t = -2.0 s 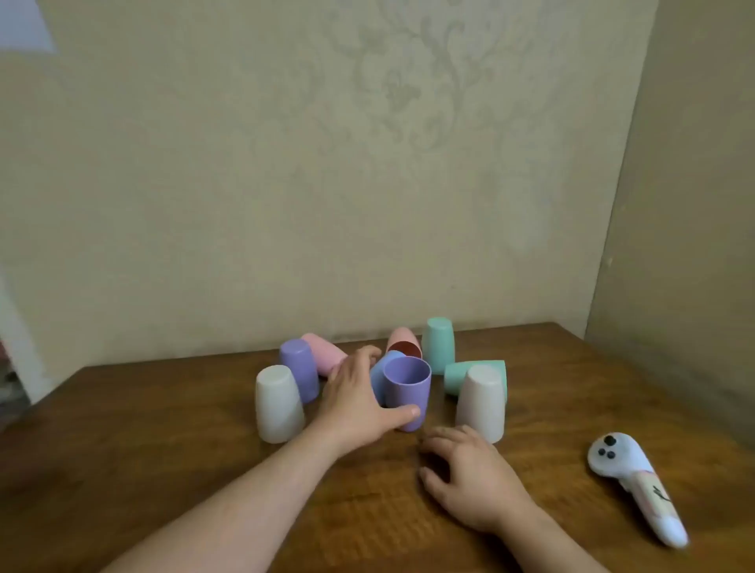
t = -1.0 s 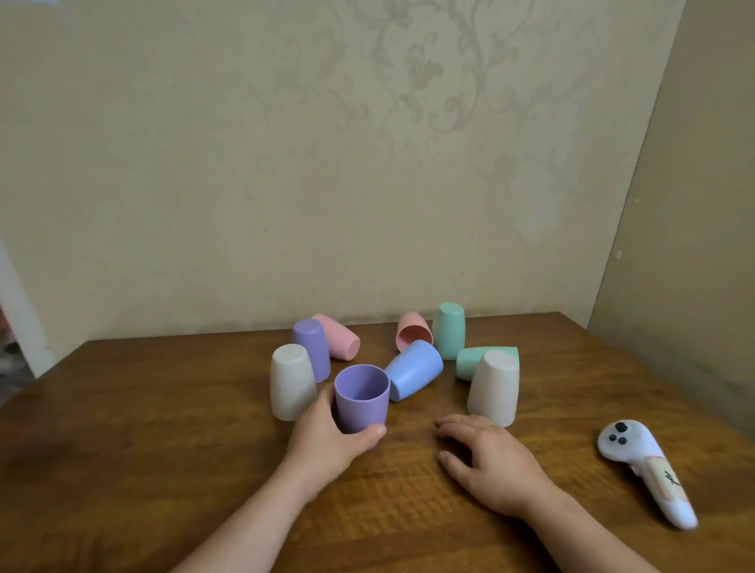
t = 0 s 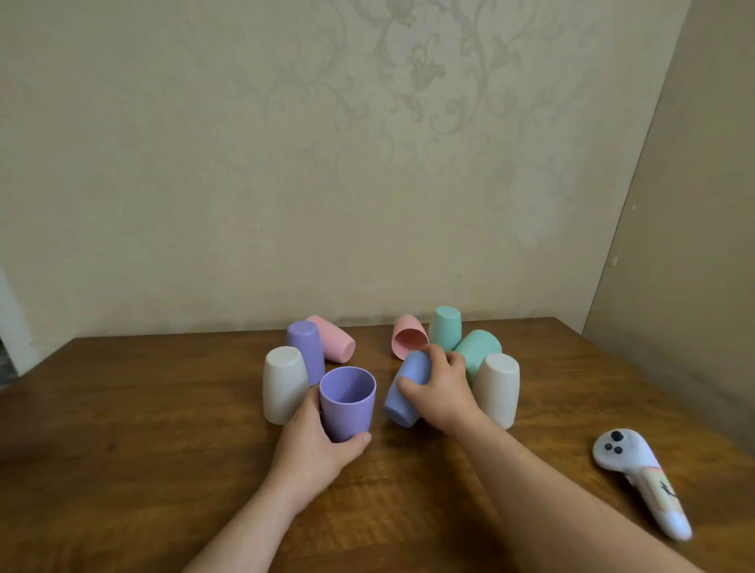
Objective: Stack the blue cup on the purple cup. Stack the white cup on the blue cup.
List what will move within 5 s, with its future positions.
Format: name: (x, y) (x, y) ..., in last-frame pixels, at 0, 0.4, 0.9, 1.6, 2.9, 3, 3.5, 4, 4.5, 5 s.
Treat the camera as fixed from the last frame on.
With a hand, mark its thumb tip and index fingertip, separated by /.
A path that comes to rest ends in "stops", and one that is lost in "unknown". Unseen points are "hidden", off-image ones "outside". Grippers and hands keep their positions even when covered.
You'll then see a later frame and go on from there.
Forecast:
purple plastic cup: (347, 404) (350, 405) (360, 394) (356, 410) (361, 407) (362, 407) (381, 416) (388, 419) (386, 408) (386, 410)
blue plastic cup: (407, 388) (421, 390) (401, 313) (368, 368) (378, 373) (379, 374) (397, 372) (396, 386) (410, 381) (414, 382)
white plastic cup: (497, 389) (497, 389) (497, 389) (497, 389) (438, 395) (433, 391) (421, 282) (387, 330) (387, 336) (389, 337)
green plastic cup: (475, 351) (475, 351) (475, 351) (475, 351) (475, 351) (475, 351) (475, 351) (475, 351) (475, 351) (501, 390)
left hand: (369, 437)/(344, 392) (376, 441)/(344, 381) (385, 423)/(357, 377) (383, 420)/(357, 378) (389, 423)/(351, 374) (387, 413)/(347, 364) (402, 380)/(372, 353) (401, 388)/(379, 352) (412, 397)/(376, 353) (416, 397)/(376, 355)
right hand: (402, 376)/(422, 350) (392, 392)/(419, 341) (379, 302)/(408, 280) (343, 384)/(366, 342) (435, 421)/(452, 355) (425, 416)/(440, 363) (400, 286)/(421, 268) (363, 358)/(386, 325) (489, 334)/(526, 311) (479, 363)/(503, 357)

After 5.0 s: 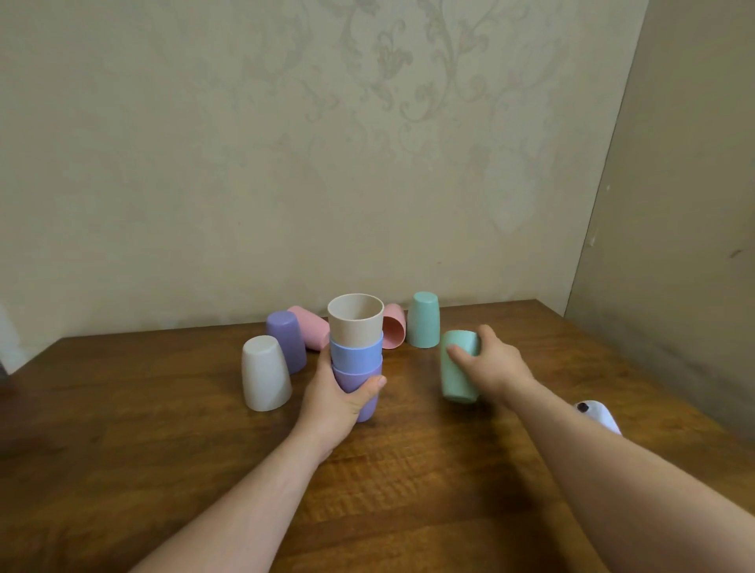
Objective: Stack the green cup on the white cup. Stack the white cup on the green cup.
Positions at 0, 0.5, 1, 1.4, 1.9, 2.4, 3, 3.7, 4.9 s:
purple plastic cup: (357, 392) (360, 399) (362, 397) (359, 399) (361, 397) (369, 382) stops
blue plastic cup: (356, 357) (356, 358) (357, 356) (351, 356) (362, 358) (371, 350) (370, 350) (368, 350) (363, 346)
green plastic cup: (459, 366) (424, 359) (370, 245) (354, 291) (364, 292) (371, 286) (370, 286) (373, 295) (362, 293)
white plastic cup: (265, 372) (265, 372) (265, 372) (265, 372) (265, 372) (271, 389) (277, 339) (362, 245) (361, 256)
left hand: (385, 379)/(348, 340) (387, 368)/(343, 325) (387, 355)/(356, 324) (385, 346)/(366, 319) (385, 413)/(357, 366) (264, 371)/(305, 349) (287, 368)/(270, 322) (385, 270)/(357, 243) (387, 343)/(362, 315)
right hand: (448, 344)/(474, 338) (408, 363)/(441, 324) (357, 238)/(387, 221) (332, 311)/(364, 275) (338, 375)/(361, 328) (345, 384)/(378, 332) (343, 386)/(376, 342) (344, 384)/(376, 339) (336, 397)/(364, 348)

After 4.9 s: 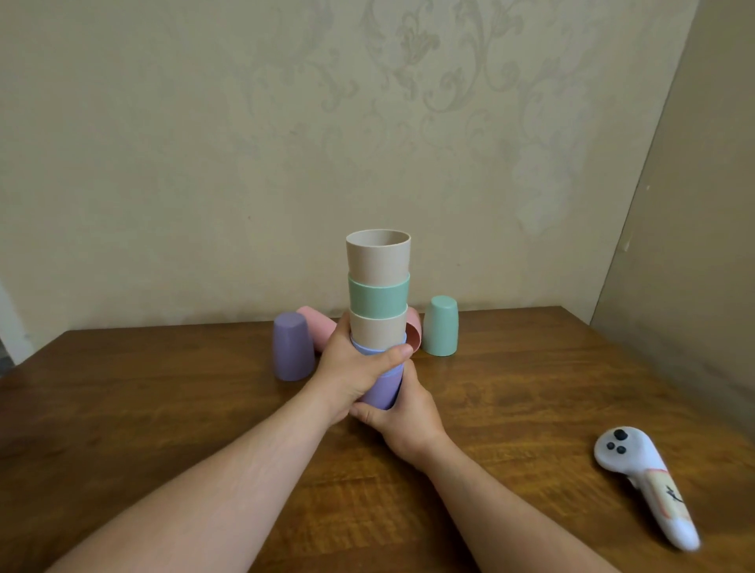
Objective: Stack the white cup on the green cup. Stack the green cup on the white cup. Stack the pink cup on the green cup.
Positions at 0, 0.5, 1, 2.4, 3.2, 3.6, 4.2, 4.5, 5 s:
blue plastic cup: (377, 354) (366, 341) (365, 341) (374, 357) stops
white plastic cup: (377, 331) (364, 317) (364, 317) (369, 328) (384, 325) (379, 324) (382, 338) stops
green plastic cup: (379, 298) (363, 287) (363, 288) (364, 298) (371, 290) (366, 291) (369, 298) stops
white plastic cup: (379, 258) (361, 248) (362, 249) (355, 269) (372, 255) (367, 256) (369, 264) stops
green plastic cup: (441, 326) (431, 323) (447, 335) (360, 212) (376, 208) (369, 210) (370, 216) (369, 217) (364, 219)
pink plastic cup: (413, 330) (413, 330) (413, 330) (413, 330) (413, 330) (414, 336) (446, 357) (452, 254) (363, 148)
left hand: (404, 354)/(378, 322) (399, 332)/(361, 309) (397, 337)/(366, 309) (399, 276)/(368, 248) (402, 298)/(365, 259) (396, 300)/(358, 262) (401, 309)/(361, 267) (401, 311)/(362, 270) (401, 304)/(361, 265)
right hand: (347, 411)/(379, 358) (434, 328)/(428, 304) (466, 345)/(447, 313) (333, 239)/(368, 210) (447, 340)/(408, 304) (407, 360)/(408, 329) (420, 361)/(455, 333) (427, 236)/(452, 235) (340, 170)/(376, 143)

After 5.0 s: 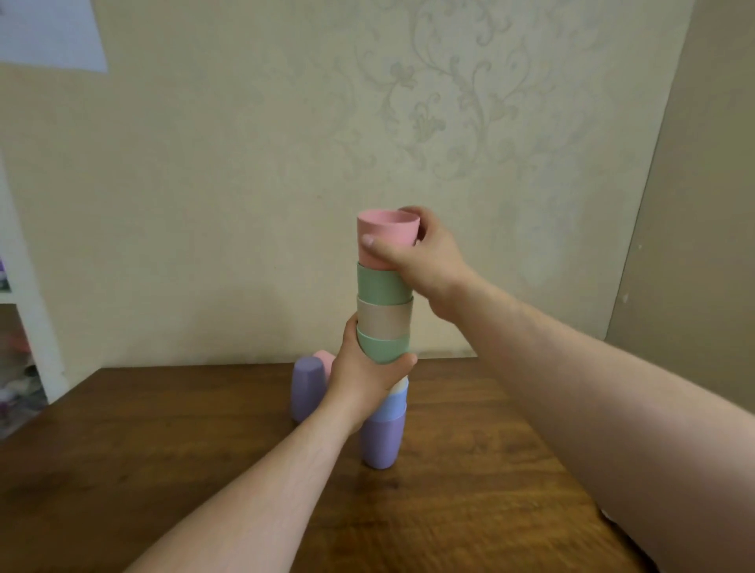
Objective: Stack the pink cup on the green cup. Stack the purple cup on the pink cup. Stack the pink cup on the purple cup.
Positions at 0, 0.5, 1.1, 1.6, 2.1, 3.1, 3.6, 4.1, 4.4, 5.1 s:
blue plastic cup: (389, 408) (381, 404) (385, 400) (388, 398) (385, 398) (384, 398) (386, 395) (385, 391) stops
white plastic cup: (398, 384) (381, 379) (383, 377) (384, 376) (383, 377) (383, 375) (381, 373) stops
pink plastic cup: (387, 237) (389, 248) (391, 249) (395, 250) (389, 250) (400, 253) (391, 249) stops
purple plastic cup: (308, 388) (308, 388) (308, 368) (301, 411) (291, 415) (395, 210) (392, 210) (388, 213) (388, 211) (391, 217)
pink plastic cup: (324, 362) (324, 362) (324, 362) (324, 362) (324, 362) (324, 362) (324, 362) (317, 398) (305, 385) (412, 148)
left hand: (413, 353)/(376, 316) (413, 405)/(383, 373) (323, 414)/(335, 411) (296, 390)/(304, 380) (301, 447)/(284, 387) (420, 227)/(382, 196) (330, 334)/(319, 326) (332, 393)/(304, 352) (323, 394)/(297, 340) (404, 167)/(383, 96)
right hand: (363, 241)/(393, 217) (365, 317)/(386, 279) (364, 396)/(384, 360) (367, 393)/(388, 354) (364, 394)/(386, 357) (361, 395)/(380, 359) (361, 389)/(381, 354) (360, 385)/(379, 352) stops

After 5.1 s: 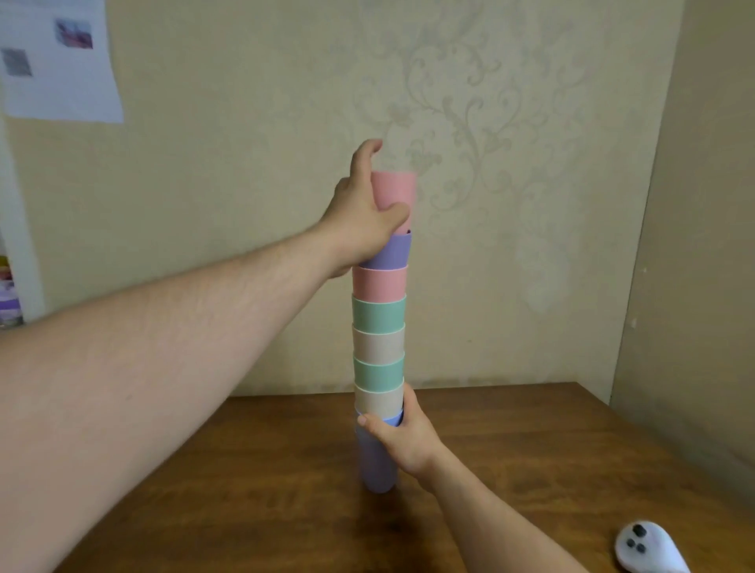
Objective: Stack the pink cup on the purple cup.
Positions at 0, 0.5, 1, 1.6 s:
purple plastic cup: (377, 467) (378, 468) (378, 466) (376, 425)
blue plastic cup: (385, 423) (386, 423) (384, 428) (376, 393)
white plastic cup: (379, 403) (380, 403) (384, 403) (376, 370)
green plastic cup: (379, 375) (380, 376) (379, 374) (376, 347)
white plastic cup: (379, 346) (381, 347) (379, 345) (376, 322)
green plastic cup: (379, 315) (381, 317) (380, 314) (376, 294)
pink plastic cup: (380, 284) (384, 285) (381, 282) (377, 267)
purple plastic cup: (388, 252) (396, 253) (381, 247) (378, 236)
pink plastic cup: (394, 198) (386, 213) (381, 209) (373, 217)
left hand: (397, 206)/(375, 141) (404, 230)/(365, 178) (393, 397)/(374, 353) (390, 411)/(369, 380)
right hand: (361, 419)/(381, 385) (361, 421)/(381, 386) (361, 447)/(380, 408) (369, 435)/(380, 404)

